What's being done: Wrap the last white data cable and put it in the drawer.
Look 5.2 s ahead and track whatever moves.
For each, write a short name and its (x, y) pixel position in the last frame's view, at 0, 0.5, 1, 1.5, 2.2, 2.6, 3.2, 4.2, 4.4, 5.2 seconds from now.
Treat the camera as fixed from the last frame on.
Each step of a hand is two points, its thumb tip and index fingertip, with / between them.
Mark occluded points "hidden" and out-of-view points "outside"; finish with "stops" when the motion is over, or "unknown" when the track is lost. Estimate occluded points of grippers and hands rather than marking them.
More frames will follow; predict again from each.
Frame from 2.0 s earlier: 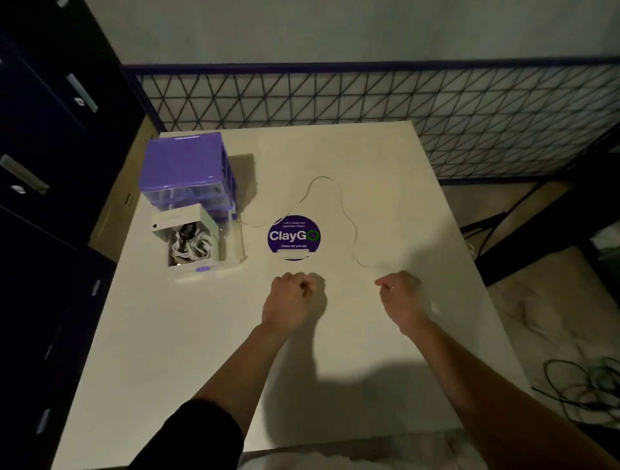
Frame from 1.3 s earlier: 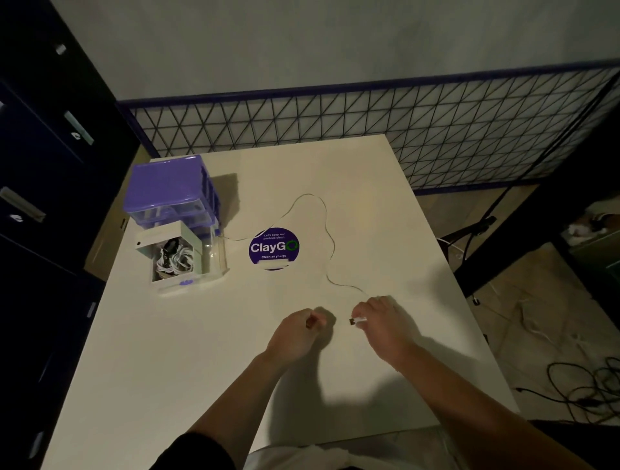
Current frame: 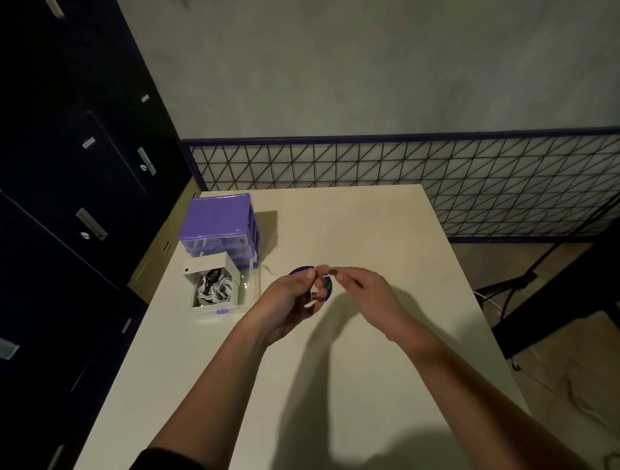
white data cable: (327, 274) (312, 277) (331, 262) (324, 255) (306, 269) (323, 261) (307, 254) (311, 266) (320, 269) (288, 249)
left hand: (317, 274)/(330, 276) (302, 260)/(312, 249) (319, 267)/(338, 275) (307, 248)/(321, 248) (298, 238)/(312, 231) (309, 258)/(329, 257) (287, 244)/(301, 245) (304, 261)/(316, 252) (312, 267)/(330, 277) (268, 239)/(285, 228)
right hand: (337, 273)/(327, 274) (322, 285)/(336, 304) (347, 250)/(337, 258) (338, 256)/(325, 261) (321, 275)/(321, 283) (348, 242)/(339, 251) (350, 256)/(339, 259) (330, 260)/(337, 278) (348, 249)/(339, 260) (341, 289)/(327, 295)

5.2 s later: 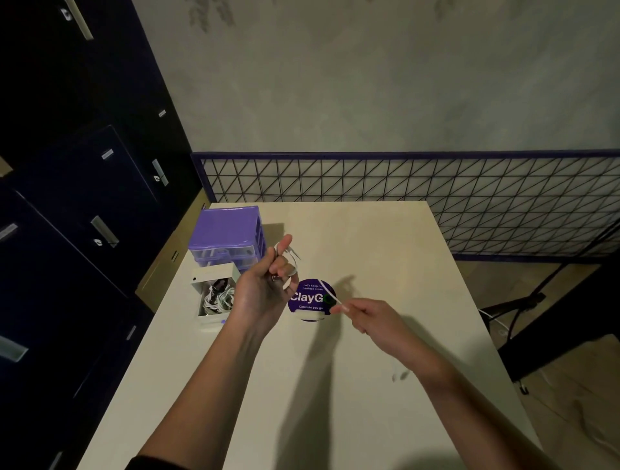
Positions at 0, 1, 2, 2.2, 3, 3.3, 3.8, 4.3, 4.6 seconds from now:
white data cable: (294, 262) (295, 274) (331, 273) (329, 274) (333, 282) (337, 277) (333, 280) (333, 273) (333, 272)
left hand: (275, 251)/(292, 241) (283, 257)/(297, 249) (322, 261)/(320, 282) (321, 261)/(313, 282) (323, 264)/(335, 284) (322, 279)/(336, 269) (331, 273)/(334, 268) (327, 276)/(338, 280) (328, 273)/(332, 283)
right hand: (345, 303)/(331, 308) (315, 295)/(320, 314) (341, 266)/(325, 267) (332, 274)/(321, 287) (342, 272)/(332, 288) (349, 269)/(341, 284) (342, 270)/(331, 284) (347, 263)/(335, 280) (346, 264)/(337, 280)

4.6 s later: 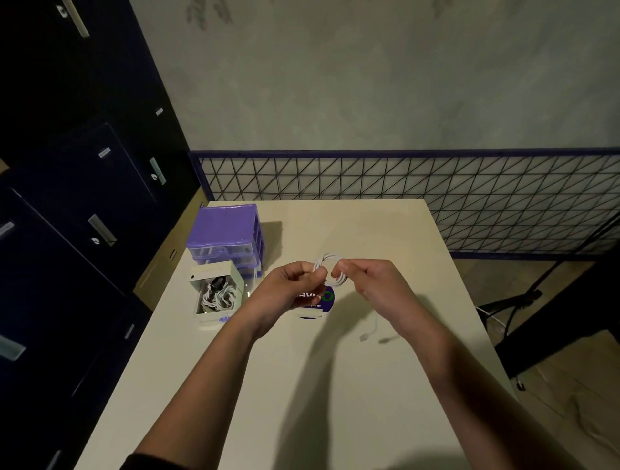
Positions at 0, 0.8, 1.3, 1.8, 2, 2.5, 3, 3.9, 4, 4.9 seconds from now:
white data cable: (330, 268) (313, 264) (322, 272) (326, 275) (324, 275) (306, 257) (305, 260) (315, 268) (315, 276) (314, 277)
left hand: (325, 270)/(330, 279) (300, 263)/(307, 266) (308, 271)/(316, 272) (311, 272)/(318, 275) (308, 269)/(313, 271) (288, 254)/(295, 256) (291, 255)/(296, 255) (308, 262)/(317, 273) (310, 262)/(316, 262) (306, 267)/(310, 256)
right hand: (343, 260)/(335, 277) (342, 295)/(332, 304) (342, 278)/(336, 278) (331, 268)/(316, 282) (323, 274)/(312, 287) (317, 330)/(317, 323) (302, 302)/(309, 290) (329, 259)/(321, 259) (326, 264)/(318, 265) (352, 291)/(345, 298)

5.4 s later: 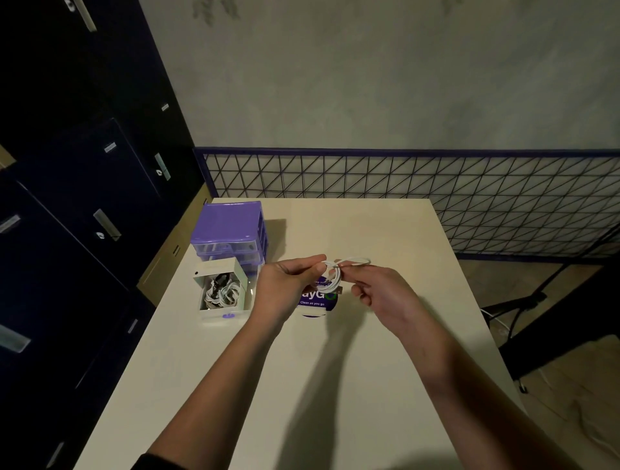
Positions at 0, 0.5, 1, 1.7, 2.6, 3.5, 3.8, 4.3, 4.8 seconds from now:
white data cable: (328, 275) (332, 267) (313, 262) (327, 258) (328, 276) (330, 285) (331, 282) (330, 276) (332, 273)
left hand: (324, 267)/(322, 257) (322, 262)/(320, 252) (304, 254)/(305, 245) (313, 253)/(319, 240) (334, 261)/(336, 277) (327, 274)/(335, 275) (328, 268)/(332, 269) (323, 265)/(331, 265) (325, 262)/(330, 264)
right hand: (342, 270)/(334, 270) (330, 279)/(328, 261) (341, 327)/(336, 317) (333, 272)/(336, 280) (343, 267)/(344, 268) (350, 261)/(342, 258) (349, 256)/(340, 254) (342, 264)/(329, 268) (329, 289)/(324, 267)

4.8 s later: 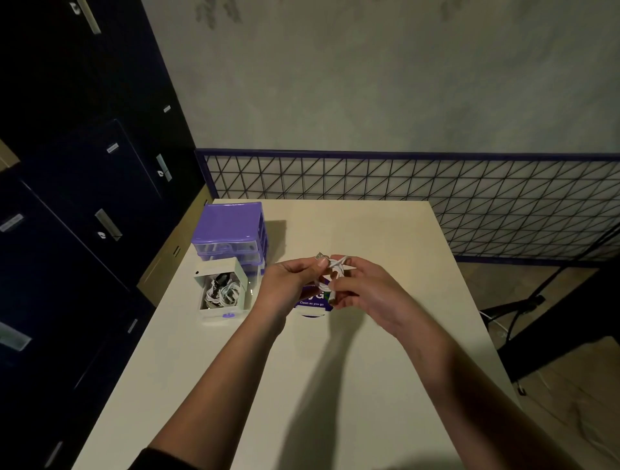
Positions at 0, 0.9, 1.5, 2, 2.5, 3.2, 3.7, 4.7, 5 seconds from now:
white data cable: (332, 272) (321, 268) (323, 266) (321, 261) (329, 264) (328, 260) (336, 262) (324, 262) (321, 267)
left hand: (325, 261)/(330, 263) (316, 253)/(325, 260) (316, 255)/(326, 258) (310, 256)/(319, 257) (316, 264)/(322, 262) (317, 259)/(323, 255) (322, 260)/(329, 256) (314, 247)/(333, 262) (314, 249)/(323, 260)
right hand: (329, 288)/(324, 266) (334, 281)/(334, 284) (343, 265)/(341, 267) (345, 265)/(340, 259) (346, 259)/(338, 254) (342, 258)/(329, 253) (332, 266)/(326, 258) (325, 262)/(329, 259) (319, 267)/(324, 259)

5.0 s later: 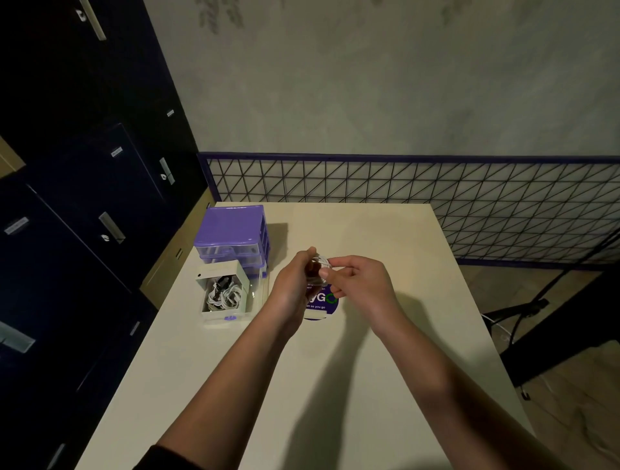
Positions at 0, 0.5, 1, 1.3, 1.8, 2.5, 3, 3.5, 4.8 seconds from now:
white data cable: (322, 270) (322, 276) (323, 279) (329, 275) (328, 279) (328, 279) (331, 281) (319, 282) (212, 298)
left hand: (315, 252)/(324, 263) (317, 256)/(322, 271) (314, 266)/(321, 268) (319, 269)/(325, 266) (318, 263)/(331, 276) (327, 254)/(336, 283) (328, 258)/(329, 280) (313, 261)/(316, 282) (208, 300)/(208, 299)
right hand: (320, 270)/(325, 262) (330, 280)/(326, 265) (330, 280)/(331, 269) (336, 271)/(340, 270) (329, 273)/(337, 270) (327, 272)/(335, 272) (340, 266)/(332, 275) (319, 279)/(318, 271) (221, 287)/(223, 291)

